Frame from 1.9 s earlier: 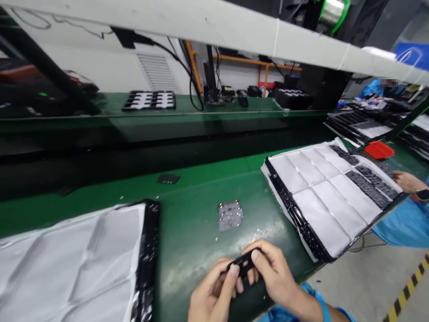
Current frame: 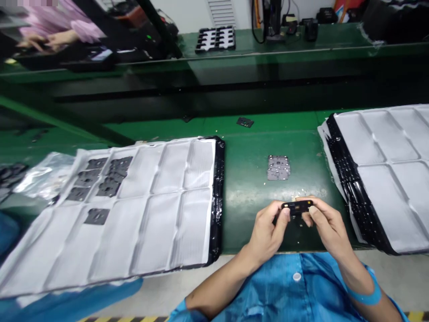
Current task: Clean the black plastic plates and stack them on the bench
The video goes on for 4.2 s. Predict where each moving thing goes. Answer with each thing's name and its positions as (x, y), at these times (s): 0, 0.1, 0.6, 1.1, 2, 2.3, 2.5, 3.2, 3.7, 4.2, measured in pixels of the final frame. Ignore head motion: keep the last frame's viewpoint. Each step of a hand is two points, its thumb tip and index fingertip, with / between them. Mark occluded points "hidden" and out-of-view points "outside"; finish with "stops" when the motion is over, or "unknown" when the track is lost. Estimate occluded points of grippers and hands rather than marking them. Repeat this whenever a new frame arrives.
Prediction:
left hand: (286, 210)/(287, 221) (285, 207)/(286, 221) (280, 204)/(287, 215) (279, 202)/(287, 213) (282, 201)/(288, 212) (283, 204)/(289, 212) (292, 217)/(292, 215) (288, 197)/(294, 201) (286, 198)/(293, 202) (284, 198)/(291, 205)
right hand: (308, 206)/(296, 209) (304, 205)/(300, 217) (299, 209)/(292, 216) (299, 208)/(292, 216) (301, 210)/(291, 215) (301, 210)/(293, 216) (306, 207)/(301, 219) (303, 207)/(299, 217) (302, 207)/(298, 216) (302, 207)/(297, 205)

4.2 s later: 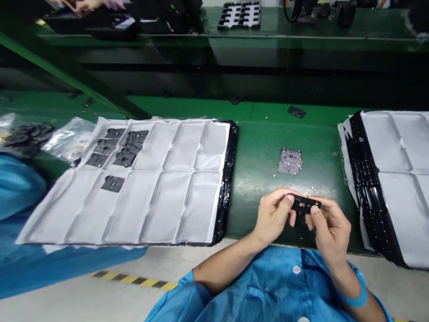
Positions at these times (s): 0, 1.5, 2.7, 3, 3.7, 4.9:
black plastic plate: (304, 204) (300, 210) (291, 157) stops
black plastic plate: (237, 100) (237, 100) (237, 100) (237, 100) (296, 113) (309, 207)
left hand: (297, 193)/(302, 201) (295, 202)/(300, 208) (284, 166)/(287, 164) (276, 138)/(277, 134) (287, 120)/(290, 122) (303, 207)/(296, 218)
right hand: (314, 206)/(308, 203) (312, 208)/(306, 208) (304, 209)/(299, 209) (305, 202)/(302, 204) (318, 199)/(314, 189) (319, 201)/(310, 203)

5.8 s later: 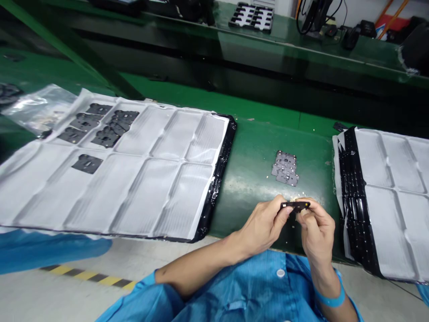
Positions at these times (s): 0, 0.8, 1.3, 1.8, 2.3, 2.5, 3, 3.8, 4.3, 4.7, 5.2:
black plastic plate: (296, 206) (288, 207) (287, 208) (287, 210) (286, 210) (288, 208) (299, 201) (289, 206) (286, 209) (291, 210) (293, 213)
left hand: (289, 209)/(281, 219) (279, 197)/(274, 213) (280, 198)/(274, 214) (279, 201)/(273, 215) (279, 200)/(273, 214) (280, 203)/(274, 213) (285, 206)/(291, 199) (288, 199)/(293, 203) (284, 198)/(292, 205) (291, 203)/(292, 207) (288, 204)/(280, 206)
right hand: (301, 211)/(296, 205) (298, 211)/(292, 211) (298, 212)/(292, 213) (298, 213)/(292, 213) (297, 212)/(291, 213) (298, 211)/(293, 212) (309, 206)/(304, 200) (300, 211)/(300, 196) (297, 213)/(295, 200) (303, 208)/(297, 203) (318, 208)/(312, 201)

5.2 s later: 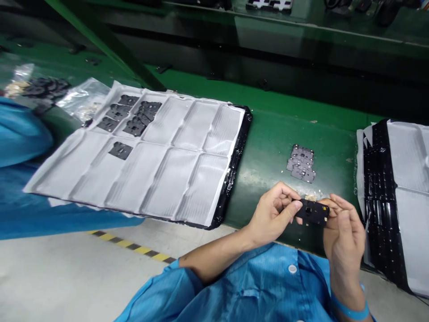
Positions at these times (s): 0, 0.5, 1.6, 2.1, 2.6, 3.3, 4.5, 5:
black plastic plate: (312, 212) (312, 212) (312, 215) (311, 215) (308, 217) (308, 214) (301, 157) (301, 158)
left hand: (305, 202)/(295, 202) (304, 203)/(292, 203) (306, 213)/(299, 215) (304, 215)/(295, 214) (305, 210)/(292, 207) (305, 210)/(294, 206) (288, 157)/(287, 154) (256, 80)/(251, 72)
right hand: (337, 209)/(330, 199) (320, 209)/(320, 214) (325, 209)/(322, 217) (321, 208)/(318, 217) (319, 213)/(314, 210) (318, 208)/(315, 209) (315, 202)/(314, 196) unknown

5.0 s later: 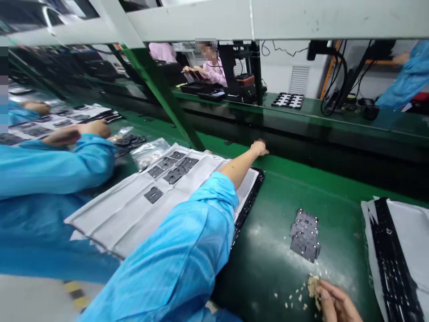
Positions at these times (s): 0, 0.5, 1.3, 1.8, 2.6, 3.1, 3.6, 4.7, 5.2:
black plastic plate: (279, 161) (273, 154) hidden outside (326, 317) (328, 319) (324, 311) (322, 308) (320, 307)
left hand: (272, 149)/(269, 144) (284, 156)/(281, 152) (315, 317)/(312, 279) (317, 312)/outside (310, 300)/outside (311, 304)/outside (311, 302)/outside (308, 303)/outside (307, 305)/outside

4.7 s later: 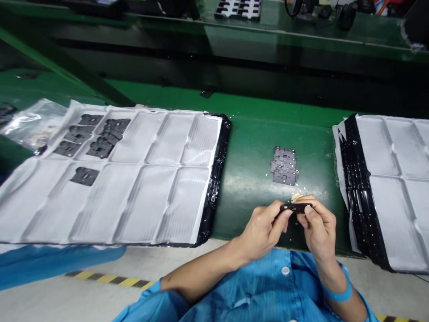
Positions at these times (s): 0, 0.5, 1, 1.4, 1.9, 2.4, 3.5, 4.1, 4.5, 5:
left hand: (288, 212)/(284, 228) (288, 214)/(284, 229) (287, 214)/(283, 230) (287, 215)/(282, 230) (286, 213)/(282, 228) (285, 213)/(282, 227) (284, 206)/(280, 223) (280, 201)/(289, 212) (281, 204)/(291, 212) (281, 214)/(290, 207)
right hand: (305, 205)/(295, 211) (304, 205)/(294, 212) (305, 206)/(294, 215) (303, 207)/(293, 215) (303, 207)/(292, 212) (302, 209)/(292, 212) (307, 205)/(299, 204) (297, 212)/(291, 218) (299, 212)/(294, 221) (300, 207)/(298, 221)

